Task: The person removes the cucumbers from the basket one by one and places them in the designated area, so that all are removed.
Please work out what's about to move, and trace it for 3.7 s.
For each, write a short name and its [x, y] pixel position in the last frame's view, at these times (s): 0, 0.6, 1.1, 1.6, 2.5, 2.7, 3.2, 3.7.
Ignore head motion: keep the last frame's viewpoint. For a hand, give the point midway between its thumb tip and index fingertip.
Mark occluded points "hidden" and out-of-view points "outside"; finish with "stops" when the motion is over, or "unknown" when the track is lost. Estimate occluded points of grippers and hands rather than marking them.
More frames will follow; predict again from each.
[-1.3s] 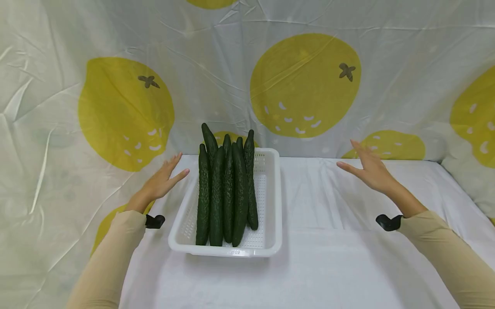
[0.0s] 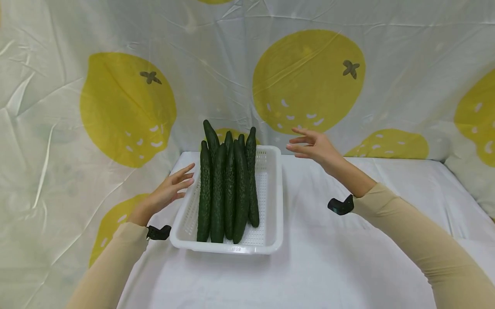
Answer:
right hand: [286, 138] [259, 149] [246, 161] [241, 164] [232, 167] stops

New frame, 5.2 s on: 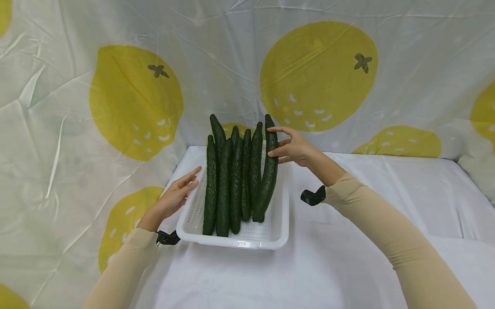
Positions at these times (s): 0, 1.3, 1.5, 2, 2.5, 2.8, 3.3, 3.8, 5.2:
dark green cucumber: [271, 168] [304, 176] [306, 180] [309, 188] [309, 195] [308, 198] [307, 200] [305, 201] [303, 208]
right hand: [264, 141] [297, 148] [299, 152] [300, 162] [299, 171] [299, 174] [297, 177] [295, 179] [290, 144]

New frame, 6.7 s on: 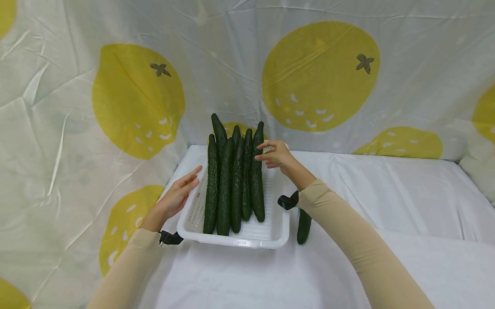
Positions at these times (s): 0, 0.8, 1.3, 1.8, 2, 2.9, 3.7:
dark green cucumber: [256, 173] [256, 173] [256, 173] [256, 172] [257, 172] [258, 169] [268, 161]
right hand: [252, 152] [248, 159] [248, 161] [247, 163] [246, 162] [250, 155] [262, 143]

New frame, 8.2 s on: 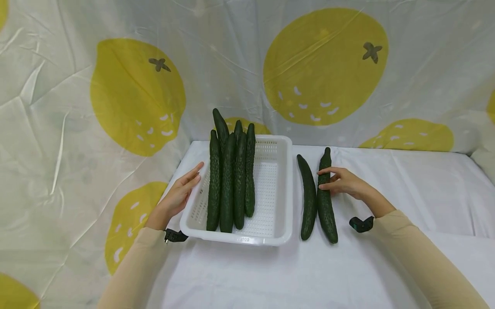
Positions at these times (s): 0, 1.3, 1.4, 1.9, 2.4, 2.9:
right hand: [315, 181] [320, 178] [321, 177] [320, 162] [303, 143] [274, 138]

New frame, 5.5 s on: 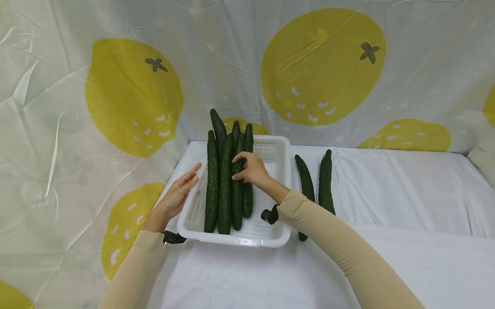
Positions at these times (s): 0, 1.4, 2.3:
right hand: [227, 170] [229, 169] [237, 158]

